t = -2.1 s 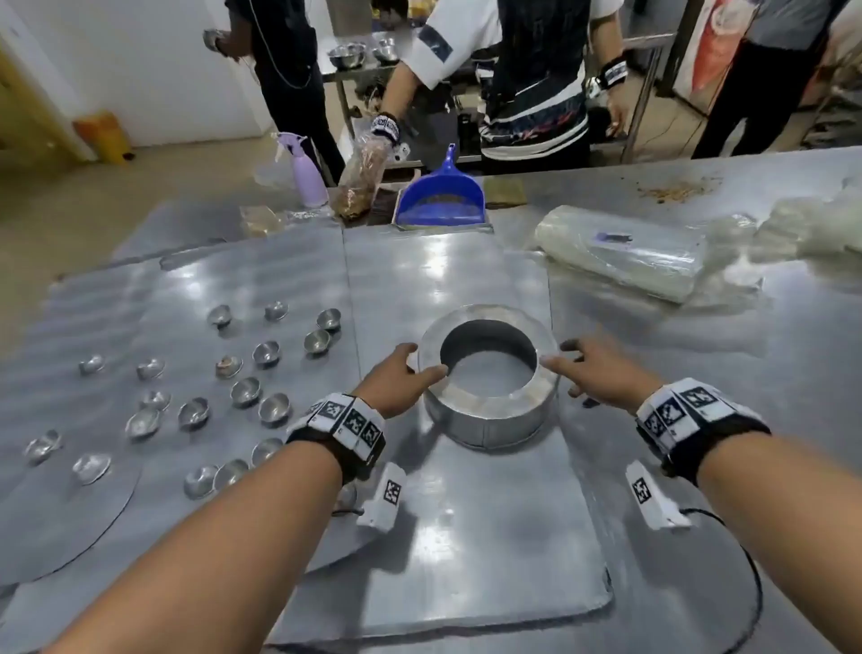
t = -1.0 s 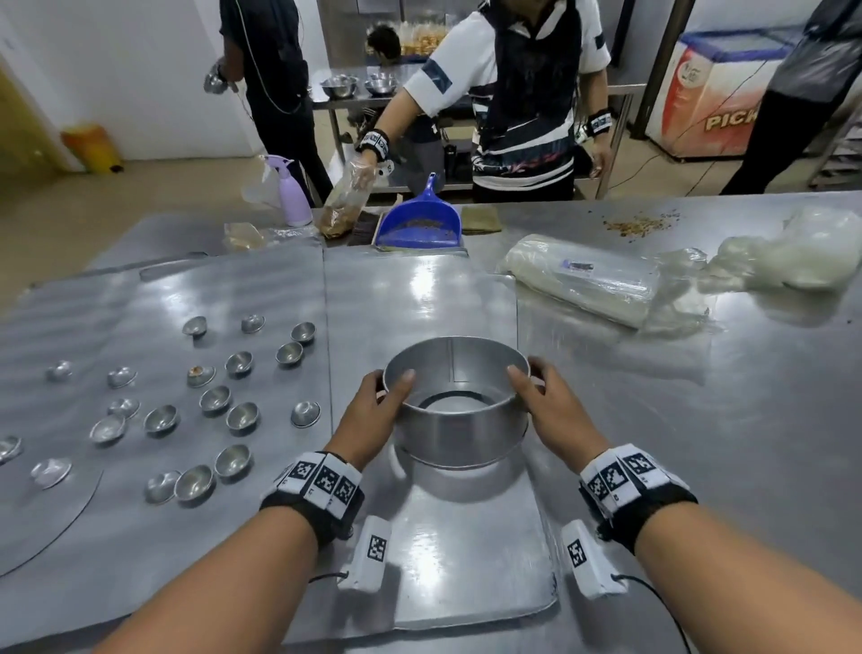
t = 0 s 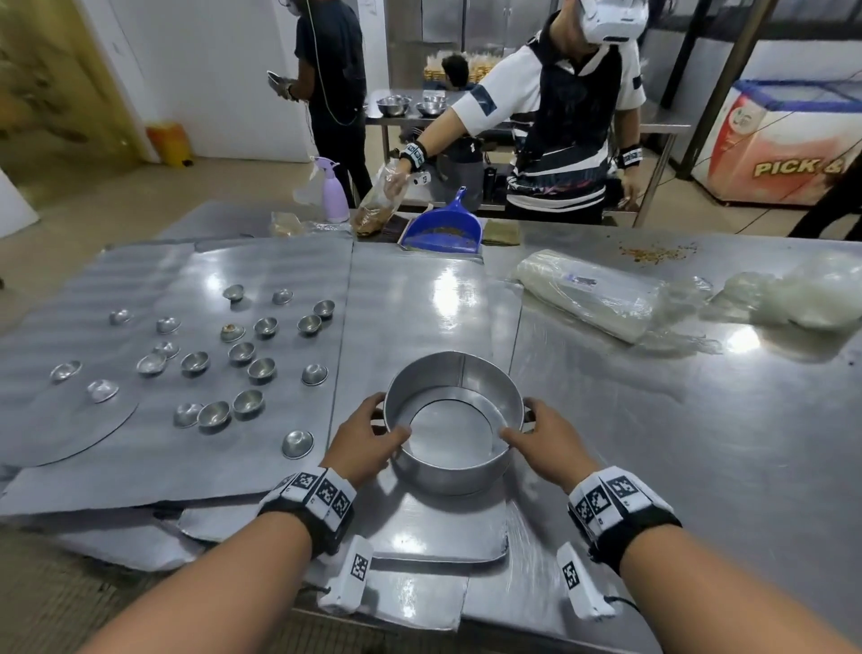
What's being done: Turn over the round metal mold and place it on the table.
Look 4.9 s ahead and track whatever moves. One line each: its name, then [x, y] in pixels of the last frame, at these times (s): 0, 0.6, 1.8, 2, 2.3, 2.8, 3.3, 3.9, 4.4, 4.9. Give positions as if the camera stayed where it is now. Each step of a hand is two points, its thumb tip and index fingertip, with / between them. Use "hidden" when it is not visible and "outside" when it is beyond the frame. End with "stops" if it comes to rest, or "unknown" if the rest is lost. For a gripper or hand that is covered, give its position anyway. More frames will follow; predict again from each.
flat round metal disc: [65, 419] [65, 419] [65, 417] [48, 416] [8, 423] outside outside [91, 387] [287, 369] [430, 380]
small metal cup: [102, 390] [102, 390] [94, 391] [113, 386] [129, 388] hidden hidden hidden [130, 388] [130, 388]
left hand: [410, 426]/[397, 396] [174, 402]/[169, 397] [32, 428]/[24, 422] [16, 425]/[2, 419] outside outside outside [31, 393]/[30, 370] [236, 365]/[234, 341] [384, 370]/[380, 342]
right hand: [501, 429]/[514, 406] [268, 379]/[283, 378] [80, 388]/[82, 383] [102, 388]/[102, 381] [107, 389]/[122, 378] [9, 372]/outside [24, 370]/[58, 350] [130, 358]/[154, 345] [331, 360]/[352, 349] [484, 382]/[496, 378]

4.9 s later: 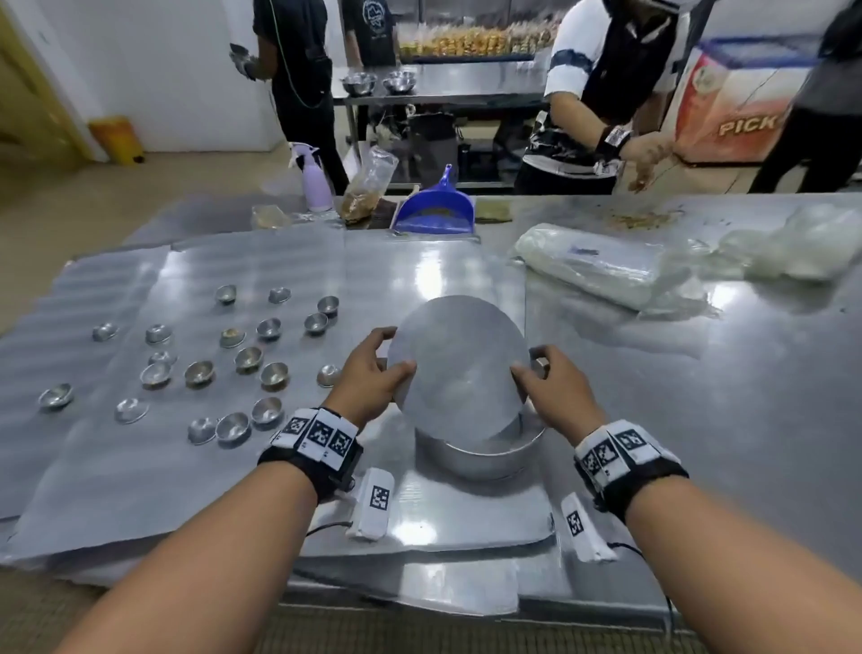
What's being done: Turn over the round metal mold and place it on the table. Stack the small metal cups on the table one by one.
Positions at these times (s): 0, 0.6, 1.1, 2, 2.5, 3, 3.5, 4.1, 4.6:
round metal ring mold: [482, 445] [482, 445] [480, 408] [571, 386] [615, 408] stops
flat round metal disc: [459, 368] [484, 403] [481, 413] [569, 394] [621, 412] [618, 390] stops
small metal cup: [325, 442] [325, 442] [325, 442] [325, 442] [325, 442] [325, 442] [325, 442] [355, 455] [357, 449]
left hand: [413, 363]/[404, 334] [456, 383]/[450, 367] [430, 388]/[423, 363] [516, 386]/[513, 344] [576, 390]/[565, 367] [583, 373]/[561, 361] [405, 383]/[397, 385] [241, 429]/[219, 411] [248, 439]/[240, 417]
right hand: [515, 365]/[525, 359] [543, 385]/[539, 376] [540, 380]/[539, 382] [639, 416]/[650, 375] [701, 413]/[696, 387] [687, 389]/[698, 358] [479, 375]/[476, 357] [305, 466]/[310, 435] [308, 444]/[315, 428]

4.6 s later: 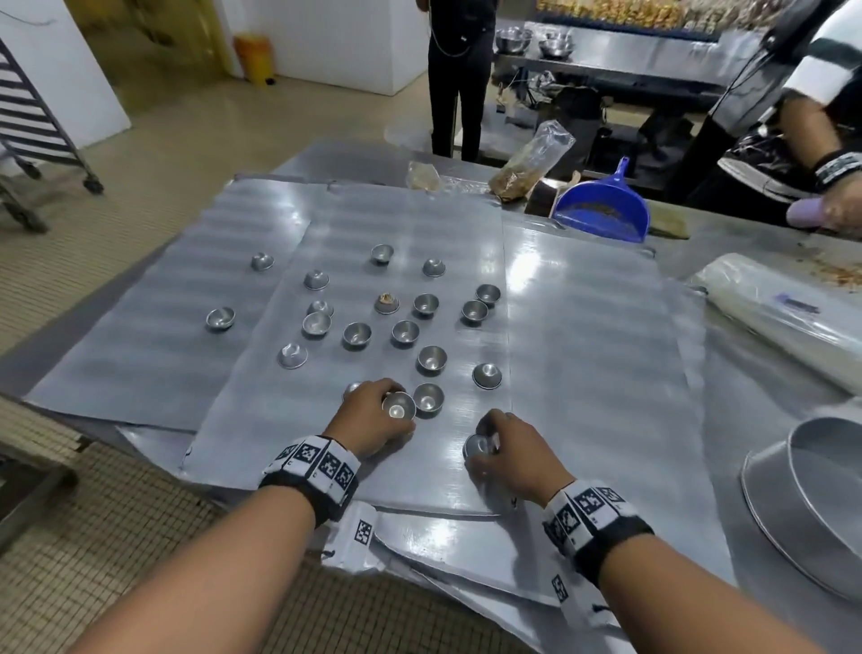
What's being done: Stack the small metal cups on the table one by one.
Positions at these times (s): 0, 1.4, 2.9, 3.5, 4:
left hand: [411, 426]/[402, 399] [417, 437]/[412, 418] [391, 425]/[396, 415] [390, 417]/[388, 404] [377, 416]/[387, 402]
right hand: [473, 452]/[480, 436] [467, 462]/[475, 426] [429, 400]/[436, 378] [423, 408]/[420, 387] [411, 402]/[417, 372]

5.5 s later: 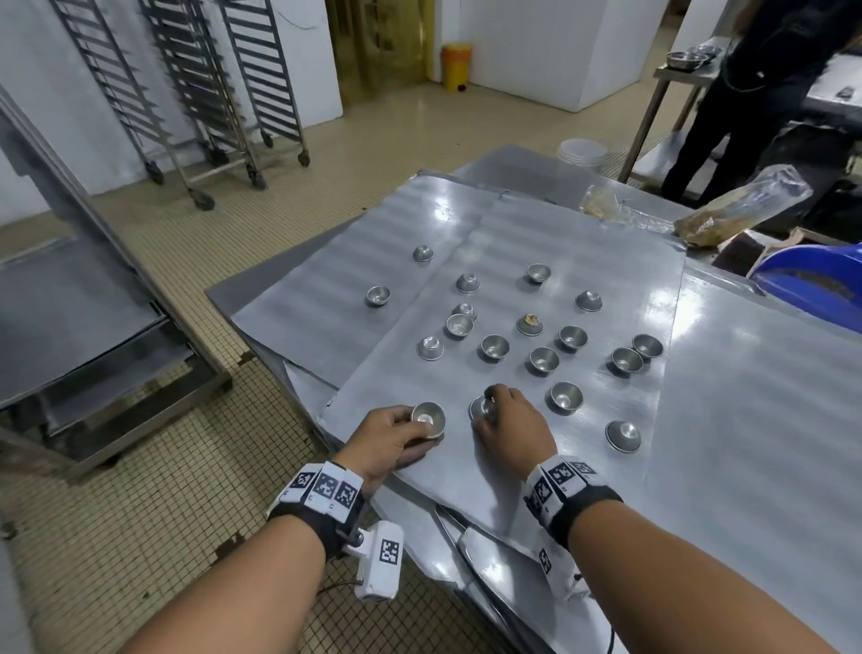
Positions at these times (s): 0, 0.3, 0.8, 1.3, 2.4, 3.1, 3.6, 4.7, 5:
small metal cup: [428, 419] [433, 423] [446, 426] [492, 435] [549, 437] [553, 447] [542, 426] [530, 405] [506, 394]
small metal cup: [482, 410] [491, 416] [505, 436] [552, 443] hidden hidden hidden hidden hidden
small metal cup: [622, 436] [622, 436] [622, 436] [622, 436] [627, 431] [608, 437] [606, 445] [590, 427] [527, 396]
left hand: [435, 424]/[436, 417] [439, 427]/[441, 417] [453, 431]/[454, 420] [479, 416]/[489, 427] [549, 439]/[554, 434] [562, 457]/[558, 444] [550, 436]/[546, 426] [527, 408]/[535, 407] [497, 382]/[513, 391]
right hand: [484, 418]/[485, 398] [486, 424]/[492, 405] [496, 445]/[503, 425] [535, 450]/[553, 420] [628, 434]/[632, 416] [616, 452]/[616, 430] [585, 459]/[611, 459] [566, 430]/[588, 413] [510, 409]/[526, 375]

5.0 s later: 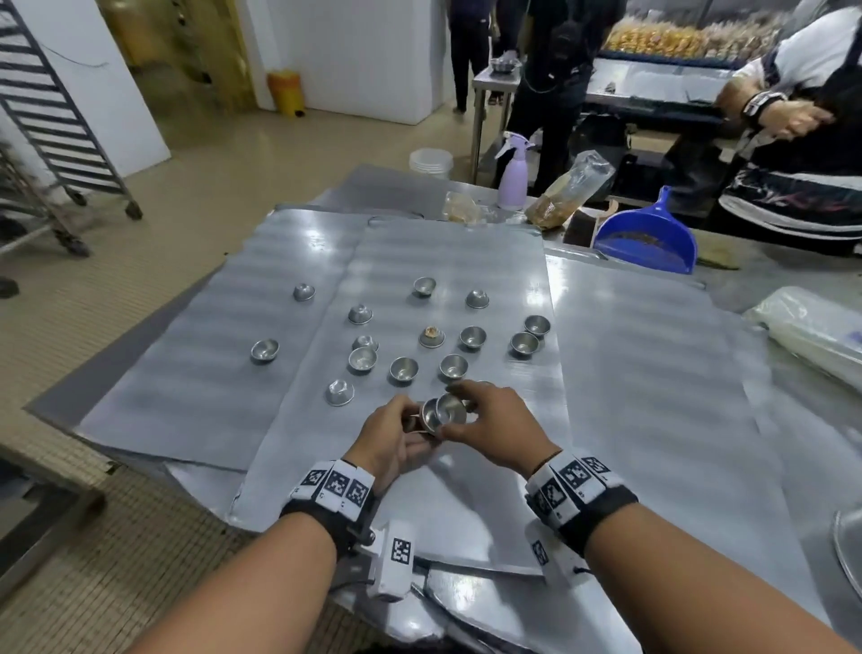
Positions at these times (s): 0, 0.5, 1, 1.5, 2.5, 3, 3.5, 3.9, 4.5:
small metal cup: [339, 392] [339, 392] [339, 392] [341, 391] [389, 402] [391, 387] hidden hidden hidden
small metal cup: [430, 415] [366, 414] [292, 412] [277, 405] [328, 399] [381, 392] [415, 400] stops
small metal cup: [450, 410] [368, 411] hidden hidden hidden hidden hidden hidden hidden
small metal cup: [484, 395] [484, 395] [484, 395] [484, 395] [484, 395] [484, 395] [484, 395] [483, 395] [449, 373]
left hand: [418, 407]/[436, 410] [351, 403]/[370, 408] [287, 406]/[300, 407] [278, 407]/[288, 401] [329, 405]/[336, 399] [363, 372]/[380, 383] [416, 402]/[420, 402] [423, 409]/[425, 402] [397, 369]/[422, 388]
right hand: [437, 431]/[444, 391] [361, 436]/[370, 389] [343, 389]/[345, 368] [338, 399]/[339, 378] [375, 412]/[386, 395] [373, 407]/[389, 372] [479, 388]/[492, 364] [479, 404]/[486, 385] [434, 386]/[445, 357]

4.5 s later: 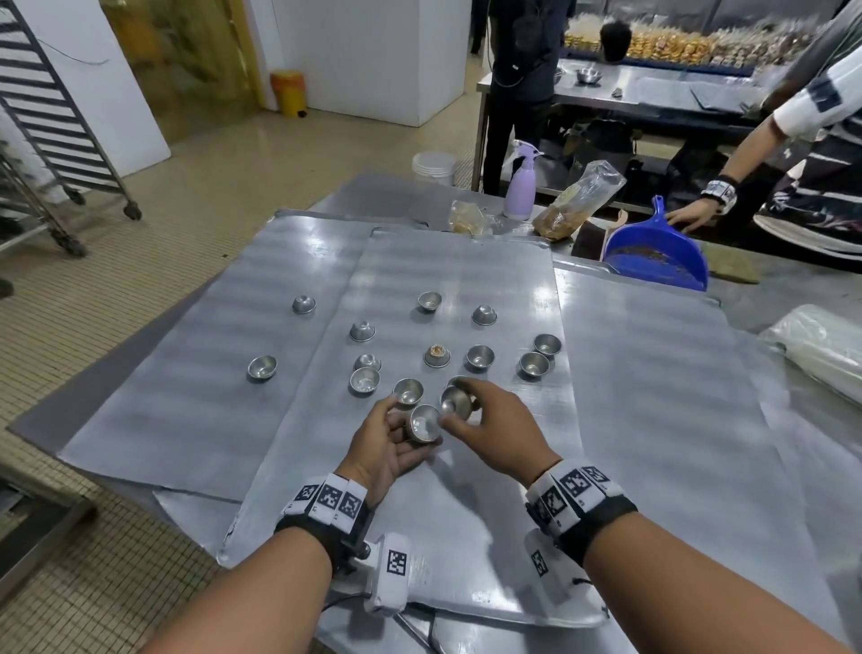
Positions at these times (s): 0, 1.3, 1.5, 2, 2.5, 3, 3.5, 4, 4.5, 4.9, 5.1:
small metal cup: [424, 423] [414, 419] [414, 421] [402, 430] [382, 421] [362, 418] [364, 416] [387, 425] [391, 436] [343, 420] [316, 413]
small metal cup: hidden [459, 390] [461, 398] [466, 410] [388, 414] hidden hidden hidden hidden hidden hidden
small metal cup: [408, 392] [408, 392] [408, 392] [408, 392] [408, 392] [408, 392] [413, 403] [428, 404] [397, 430] hidden hidden
left hand: [401, 396]/[426, 415] [414, 422]/[420, 421] [414, 424]/[420, 423] [386, 421]/[398, 430] [368, 409]/[387, 411] [352, 412]/[365, 417] [357, 416]/[367, 420] [365, 408]/[384, 419] [377, 426]/[396, 430] [333, 411]/[348, 414] [308, 406]/[322, 411]
right hand: [441, 416]/[452, 384] [456, 403]/[460, 370] [459, 410]/[461, 385] [453, 420]/[463, 396] [378, 428]/[384, 395] [399, 387]/[408, 366] [405, 407]/[416, 396] [414, 409]/[425, 390] [384, 441]/[394, 405] [376, 406]/[378, 391] [360, 395]/[369, 380]

